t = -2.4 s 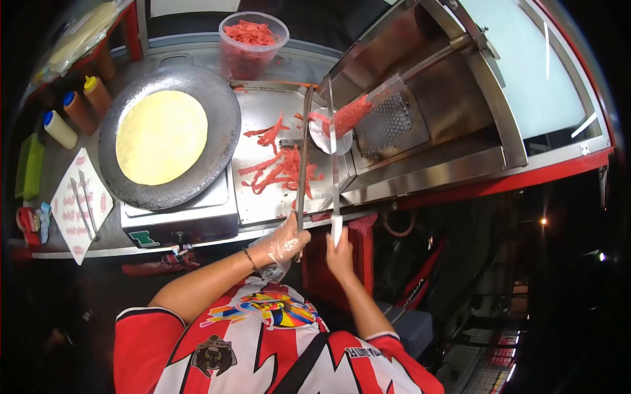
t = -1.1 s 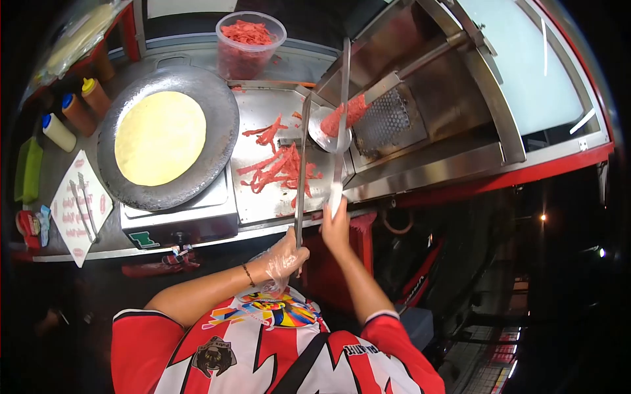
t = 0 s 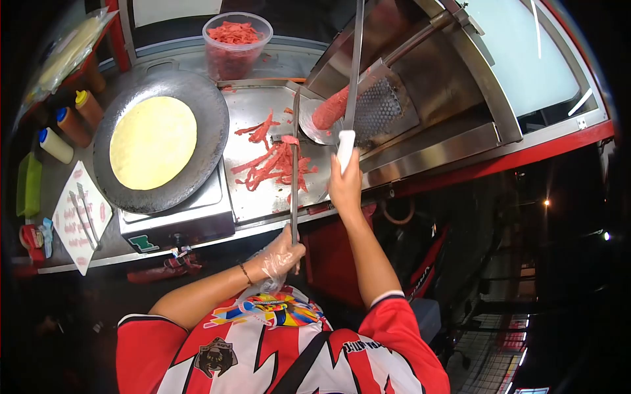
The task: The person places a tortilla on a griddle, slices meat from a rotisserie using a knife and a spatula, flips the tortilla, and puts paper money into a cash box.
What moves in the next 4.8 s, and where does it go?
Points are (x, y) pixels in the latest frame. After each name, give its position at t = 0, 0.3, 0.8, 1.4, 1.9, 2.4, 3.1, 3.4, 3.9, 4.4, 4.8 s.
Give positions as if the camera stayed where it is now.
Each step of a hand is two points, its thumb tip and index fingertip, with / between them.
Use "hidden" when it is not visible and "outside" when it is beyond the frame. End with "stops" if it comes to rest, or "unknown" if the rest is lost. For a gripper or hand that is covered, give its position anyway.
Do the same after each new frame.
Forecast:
long knife with white handle: (353, 89) (337, 135) (325, 135) (351, 137) (338, 132) (329, 130) (335, 148) (335, 157) (355, 199) (358, 205) (358, 208)
long wooden spatula: (295, 177) (296, 175) (297, 166) (291, 177) (297, 179) (298, 165) (298, 165) (299, 160) (302, 160) (285, 161) (290, 163)
left hand: (302, 248)/(297, 240) (305, 243)/(297, 235) (308, 224)/(300, 218) (295, 249)/(291, 240) (307, 249)/(300, 241) (311, 228)/(300, 221) (307, 228)/(303, 221) (310, 218)/(300, 209) (307, 211)/(303, 206) (284, 222)/(281, 217) (292, 228)/(288, 222)
right hand: (334, 160)/(342, 156) (320, 208)/(327, 201) (332, 208)/(341, 200) (354, 225)/(359, 222) (322, 209)/(328, 203) (333, 204)/(341, 194) (344, 223)/(352, 219) (351, 234)/(360, 228) (376, 269)/(381, 260) (379, 273)/(385, 267) (377, 272)/(383, 266)

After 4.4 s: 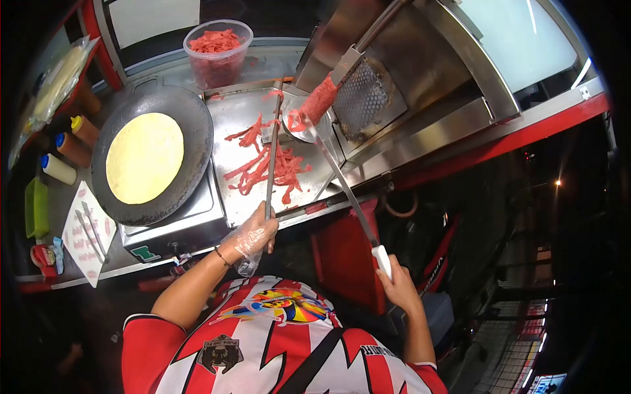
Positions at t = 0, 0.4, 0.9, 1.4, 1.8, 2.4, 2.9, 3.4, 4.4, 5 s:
long knife with white handle: (353, 201) (353, 204) (352, 199) (343, 192) (337, 197) (339, 176) (292, 211) (218, 181) (251, 192) (242, 185)
long wooden spatula: (272, 163) (277, 164) (213, 165) (195, 130) (210, 191) (203, 205) (85, 210) (63, 206) (103, 259) (100, 265)
round yellow tortilla: (145, 159) (145, 159) (145, 159) (145, 159) (145, 159) (145, 159) (145, 159) (134, 101) (149, 151) (152, 148)
pile of red meat strips: (268, 170) (268, 170) (268, 170) (268, 170) (273, 168) (253, 184) stops
left hand: (276, 224)/(274, 219) (284, 230)/(280, 224) (164, 234)/(161, 203) (131, 143)/(162, 114) (140, 227)/(159, 191) (124, 249)/(139, 208) (78, 290)/(67, 266) (76, 305)/(62, 280) (92, 340)/(78, 313) (92, 340)/(80, 313)
right hand: (378, 270)/(386, 264) (377, 270)/(384, 263) (383, 272)/(386, 265) (363, 269)/(366, 264) (357, 276)/(360, 269) (367, 258)/(367, 245) (381, 242)/(362, 221) (297, 230)/(283, 199) (326, 220)/(312, 203) (311, 208)/(296, 192)

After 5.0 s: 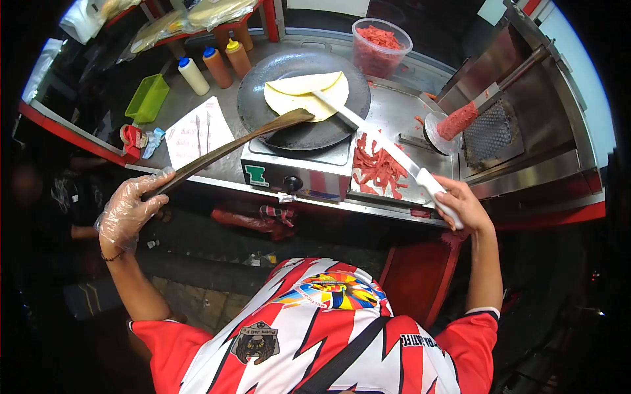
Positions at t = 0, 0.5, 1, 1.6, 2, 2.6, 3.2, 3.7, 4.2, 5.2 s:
long knife with white handle: (392, 150) (432, 168) (396, 231) (398, 284) (388, 274) (373, 203) stops
long wooden spatula: (227, 149) (222, 123) (332, 83) (367, 133) (349, 113) (367, 162) hidden hidden hidden hidden
left hand: (163, 203)/(170, 175) (162, 179)/(167, 155) (208, 80)/(246, 50) (375, 134)/(392, 126) (331, 146)/(343, 129) (341, 219)/(343, 193) (123, 265)/(139, 260) (154, 220)/(156, 226) (152, 243)/(153, 246) (167, 239)/(166, 246)
right hand: (435, 195)/(426, 180) (440, 247)/(443, 231) (398, 288)/(409, 273) (409, 346)/(420, 330) (405, 327)/(396, 324) (377, 234)/(367, 233) (326, 256)/(329, 271) (145, 146)/(149, 133) (148, 134)/(152, 129) (164, 141)/(170, 125)

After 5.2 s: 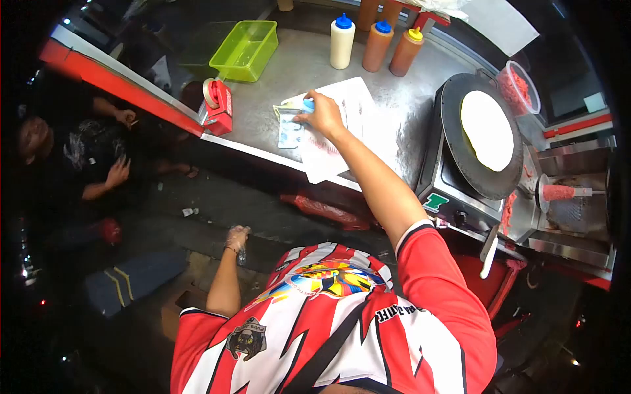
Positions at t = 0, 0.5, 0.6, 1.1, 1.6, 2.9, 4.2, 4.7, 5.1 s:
blue banknotes: (295, 122) (302, 124) (299, 124) (281, 118) (341, 221) (367, 289) (405, 235) (396, 237) (405, 220)
crumpled yellowish banknote: (281, 109) (281, 109) (281, 109) (266, 112) hidden hidden hidden hidden hidden
left hand: (249, 228)/(246, 235) (259, 242)/(255, 246) (254, 238)/(250, 242) (227, 210)/(223, 217) (227, 208)/(225, 216) (262, 210)/(258, 210) (269, 221)/(263, 222) (257, 220)/(250, 219) (265, 208)/(260, 209)
right hand: (297, 120)/(307, 100) (311, 120)/(323, 104) (308, 119)/(320, 104) (288, 118)/(294, 110) (347, 216)/(352, 213) (379, 283)/(379, 273) (401, 236)/(410, 231) (399, 241)/(405, 235) (404, 225)/(406, 224)

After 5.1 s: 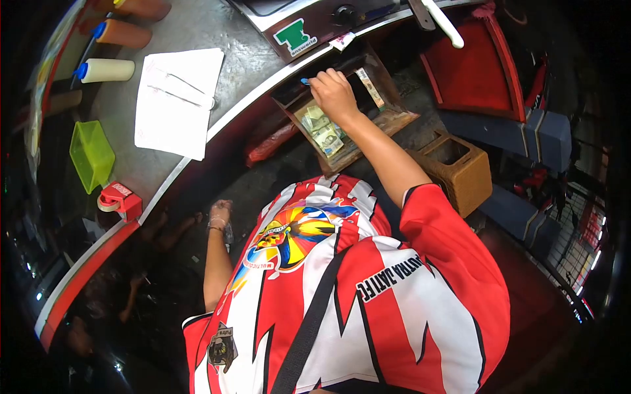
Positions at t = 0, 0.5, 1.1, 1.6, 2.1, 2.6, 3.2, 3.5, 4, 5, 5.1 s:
black phone: (360, 93) (360, 93) (360, 93) (350, 85) (351, 90) (348, 87) (323, 107) stops
orange-brown banknotes: (371, 89) (371, 89) (371, 89) (371, 89) (371, 89) (371, 89) (371, 89) (348, 76) (333, 97) (343, 81) (344, 81)
left hand: (231, 200)/(230, 204) (231, 213)/(229, 218) (230, 205)/(229, 209) (232, 204)/(230, 208) (239, 205)/(238, 209) (243, 202)/(242, 206) (241, 203)/(240, 207) (246, 204)/(246, 208) stops
right hand: (313, 87)/(313, 84) (294, 87)/(296, 88) (296, 97)/(294, 89) (348, 103)/(347, 95) (358, 97)/(360, 76) (348, 105)/(365, 82) (337, 117)/(338, 95) (360, 99)/(353, 89) (356, 93)/(346, 87) (366, 112)/(362, 107) (366, 112)/(362, 108)

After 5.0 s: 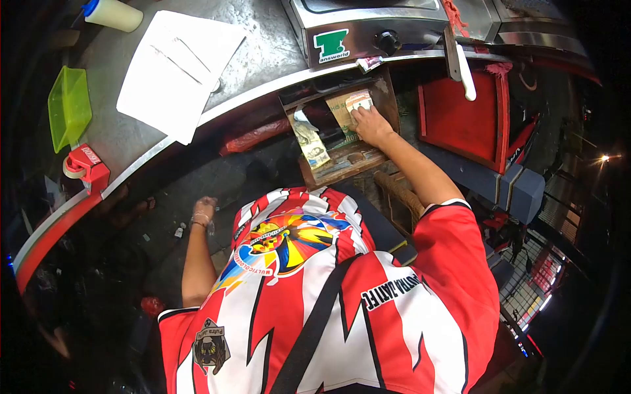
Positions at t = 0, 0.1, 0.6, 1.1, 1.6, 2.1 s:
right hand: (361, 133)/(358, 126) (360, 132)/(357, 126) (366, 127)/(354, 118) (363, 121)/(351, 111) (362, 119)/(351, 109) (359, 116)/(354, 107)

